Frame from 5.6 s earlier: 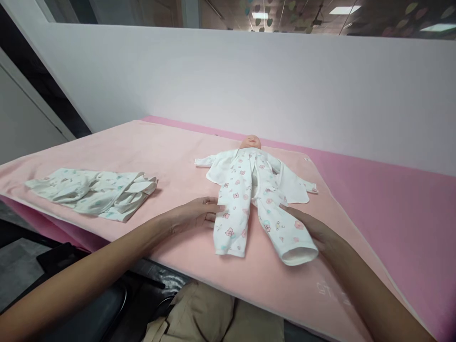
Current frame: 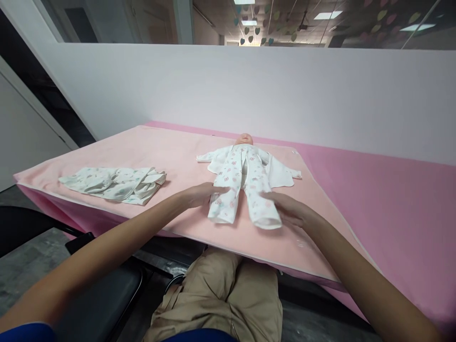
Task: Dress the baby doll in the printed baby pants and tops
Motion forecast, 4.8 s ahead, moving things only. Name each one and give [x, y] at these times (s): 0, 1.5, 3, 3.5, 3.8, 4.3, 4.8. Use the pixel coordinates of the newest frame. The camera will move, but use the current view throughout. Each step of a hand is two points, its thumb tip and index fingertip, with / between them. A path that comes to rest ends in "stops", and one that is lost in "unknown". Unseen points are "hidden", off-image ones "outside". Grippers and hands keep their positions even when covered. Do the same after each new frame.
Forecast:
white printed baby pants: [244, 182] [238, 174] [241, 188] stops
right hand: [258, 193]/[256, 194] [238, 160]/[235, 154] [269, 204]/[276, 219] [272, 184]/[281, 188] [273, 183]/[287, 182] unknown

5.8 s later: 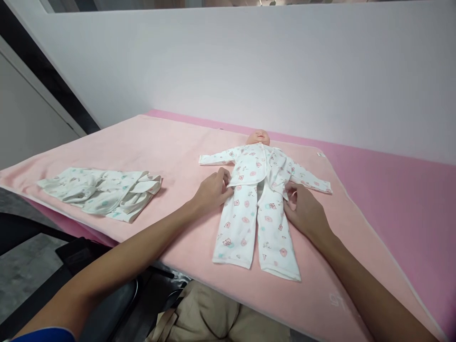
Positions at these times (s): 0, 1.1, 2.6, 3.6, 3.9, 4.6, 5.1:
left hand: [230, 189]/[230, 180] [259, 183]/[258, 184] [261, 142]/[257, 147] [263, 163]/[260, 165] [266, 164]/[263, 163] [260, 162]/[257, 161] [262, 162]/[256, 159]
right hand: [282, 198]/[286, 191] [269, 149]/[275, 156] [273, 186]/[272, 185] [263, 163]/[266, 161] [261, 164]/[264, 160] [262, 166]/[265, 163] [259, 167]/[266, 165]

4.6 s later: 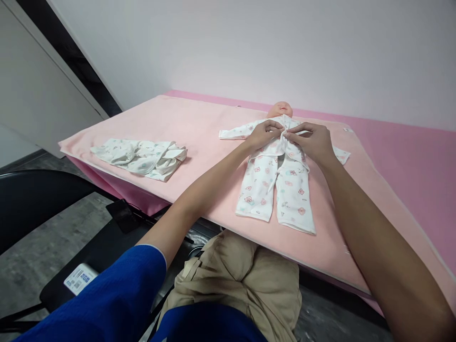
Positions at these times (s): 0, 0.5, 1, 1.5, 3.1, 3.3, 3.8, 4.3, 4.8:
left hand: [283, 130]/[281, 129] [285, 131]/[279, 128] [292, 130]/[284, 131] [287, 129]/[283, 132] [286, 127]/[285, 126] [286, 127]/[286, 125] [285, 128]/[285, 126] [283, 129]/[282, 124] [276, 138]/[281, 131]

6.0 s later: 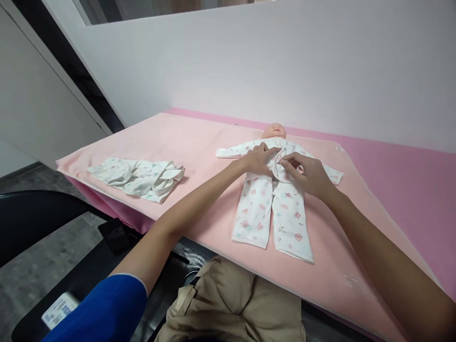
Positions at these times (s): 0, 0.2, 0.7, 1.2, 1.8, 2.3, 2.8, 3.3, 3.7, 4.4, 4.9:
left hand: [276, 177]/[282, 150] [275, 180]/[282, 150] [277, 145]/[276, 143] [279, 146]/[278, 148] [280, 145]/[276, 148] [285, 142]/[276, 148] [285, 143]/[278, 148] [280, 145]/[275, 147] [277, 139]/[277, 136] stops
right hand: [283, 162]/[281, 165] [295, 145]/[292, 149] [283, 146]/[284, 146] [287, 144]/[285, 145] [286, 144]/[284, 144] [283, 143]/[284, 143] [283, 141]/[284, 148] [284, 140]/[284, 146] [286, 138]/[285, 136] [281, 136]/[283, 138] [281, 136]/[281, 138]

